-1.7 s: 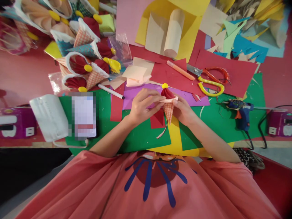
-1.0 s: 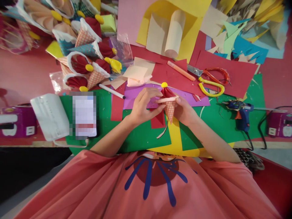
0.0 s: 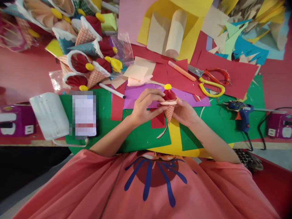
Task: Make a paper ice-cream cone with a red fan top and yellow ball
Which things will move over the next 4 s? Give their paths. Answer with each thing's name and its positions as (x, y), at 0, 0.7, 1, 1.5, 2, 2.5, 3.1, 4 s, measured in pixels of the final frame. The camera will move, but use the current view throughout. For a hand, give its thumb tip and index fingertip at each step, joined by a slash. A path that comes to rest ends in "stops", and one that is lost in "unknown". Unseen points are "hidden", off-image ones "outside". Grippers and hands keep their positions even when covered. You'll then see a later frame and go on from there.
right hand: (175, 98)/(164, 101) (175, 101)/(164, 101) (172, 103)/(166, 97) (171, 99)/(164, 96) (169, 103)/(164, 98) (172, 103)/(165, 99) (175, 102)/(163, 98) (171, 104)/(160, 101)

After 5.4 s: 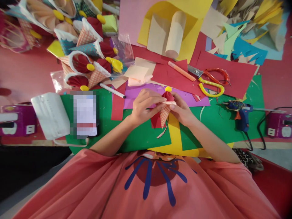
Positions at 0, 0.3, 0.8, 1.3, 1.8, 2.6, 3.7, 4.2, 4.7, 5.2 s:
plastic bag of pale pink clay: (139, 80) (139, 80) (139, 80) (139, 80) (139, 80) (147, 85) (160, 104) (138, 76) (136, 71) (136, 71)
small piece of pale pink clay: hidden hidden hidden hidden hidden hidden hidden (193, 89) (170, 105) (167, 105)
left hand: (166, 105)/(165, 101) (165, 104)/(165, 102) (163, 100)/(167, 96) (164, 100)/(163, 98) (165, 101)/(163, 98) (150, 90)/(152, 78) (162, 105)/(167, 101) (144, 81)/(138, 70) (170, 111)/(171, 101) (170, 110)/(169, 102)
right hand: (169, 104)/(165, 96) (165, 104)/(165, 91) (168, 103)/(166, 95) (171, 100)/(169, 99) (170, 100)/(169, 99) (176, 99)/(172, 96) (168, 105)/(170, 105) (196, 87)/(190, 83) (168, 106)/(169, 104) (169, 106)/(168, 105)

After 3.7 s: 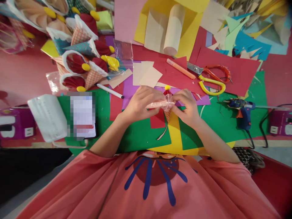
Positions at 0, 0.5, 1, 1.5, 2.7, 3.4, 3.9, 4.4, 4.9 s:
plastic bag of pale pink clay: (158, 105) (135, 75) (132, 71) stops
small piece of pale pink clay: hidden (193, 88) (169, 104) (166, 104) (166, 104) (168, 102) (169, 105) stops
left hand: (160, 105)/(166, 100) (142, 80)/(135, 69) (169, 111)/(170, 100) (169, 110)/(168, 102) (166, 106)/(165, 103) (167, 104)/(167, 100) (169, 109)/(170, 105) (168, 109)/(169, 107) (169, 110)/(170, 105)
right hand: (167, 105)/(169, 104) (196, 85)/(189, 81) (167, 105)/(168, 104) (168, 106)/(167, 105) (171, 107)/(169, 102) (170, 105)/(169, 101) (171, 106)/(169, 106) (169, 110)/(167, 105) (170, 107)/(166, 106)

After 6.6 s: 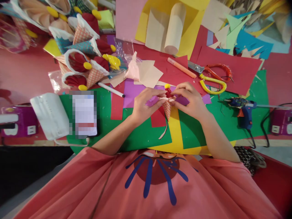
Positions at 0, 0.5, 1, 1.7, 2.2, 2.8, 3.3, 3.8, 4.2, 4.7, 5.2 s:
paper ice-cream cone with red fan top and yellow ball: (167, 102) (167, 102) (167, 102) (168, 103) (168, 103) (165, 100) (178, 96) (171, 97) (171, 100) (170, 104) (169, 105)
left hand: (167, 101)/(167, 93) (170, 102)/(170, 96) (169, 102)/(170, 99) (167, 101)/(164, 99) (169, 106)/(164, 100) (163, 98)/(164, 92) (155, 87)/(161, 85) (162, 95)/(164, 90) (166, 101)/(167, 96) (168, 107)/(166, 99) (169, 110)/(168, 101)
right hand: (170, 101)/(169, 96) (170, 101)/(171, 98) (169, 102)/(170, 98) (169, 101)/(169, 99) (168, 101)/(169, 101) (177, 95)/(171, 87) (178, 92)/(172, 89) (177, 93)/(173, 93) (179, 88)/(166, 95) (174, 87)/(161, 95) (172, 98)/(165, 91)

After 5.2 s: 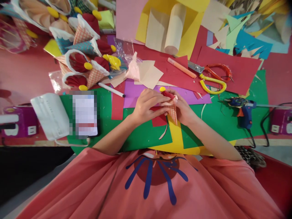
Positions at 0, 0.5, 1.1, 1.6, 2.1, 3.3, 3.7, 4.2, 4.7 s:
paper ice-cream cone with red fan top and yellow ball: (170, 105) (167, 107) (165, 107) (166, 103) (167, 100) (165, 101) (165, 102) stops
left hand: (170, 110)/(169, 101) (169, 106)/(168, 103) (165, 111)/(166, 99) (163, 109)/(162, 94) (159, 101)/(162, 95) (161, 102)/(162, 97) (163, 104)/(162, 101) (166, 106)/(163, 103) (165, 106)/(162, 99)
right hand: (173, 98)/(165, 91) (172, 96)/(163, 93) (165, 101)/(161, 92) (165, 109)/(164, 88) (166, 110)/(164, 85) (161, 109)/(162, 88) (161, 108)/(162, 89) (165, 103)/(164, 93) (167, 101)/(167, 95)

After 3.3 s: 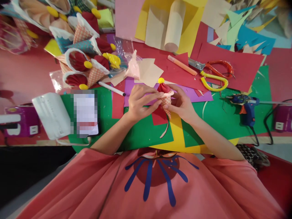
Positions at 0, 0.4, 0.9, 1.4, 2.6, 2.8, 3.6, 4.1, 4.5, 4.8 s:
left hand: (162, 100)/(163, 95) (163, 102)/(163, 99) (167, 104)/(163, 100) (166, 104)/(163, 96) (163, 103)/(161, 104) (165, 102)/(161, 104) (163, 105)/(160, 99) (166, 105)/(160, 103) (164, 101)/(157, 100) (167, 102)/(156, 101)
right hand: (161, 106)/(162, 85) (162, 106)/(162, 87) (166, 101)/(165, 91) (168, 98)/(168, 92) (163, 105)/(171, 98) (163, 105)/(170, 99) (164, 106)/(166, 91) (167, 101)/(167, 93) (168, 101)/(166, 93) (166, 103)/(165, 96)

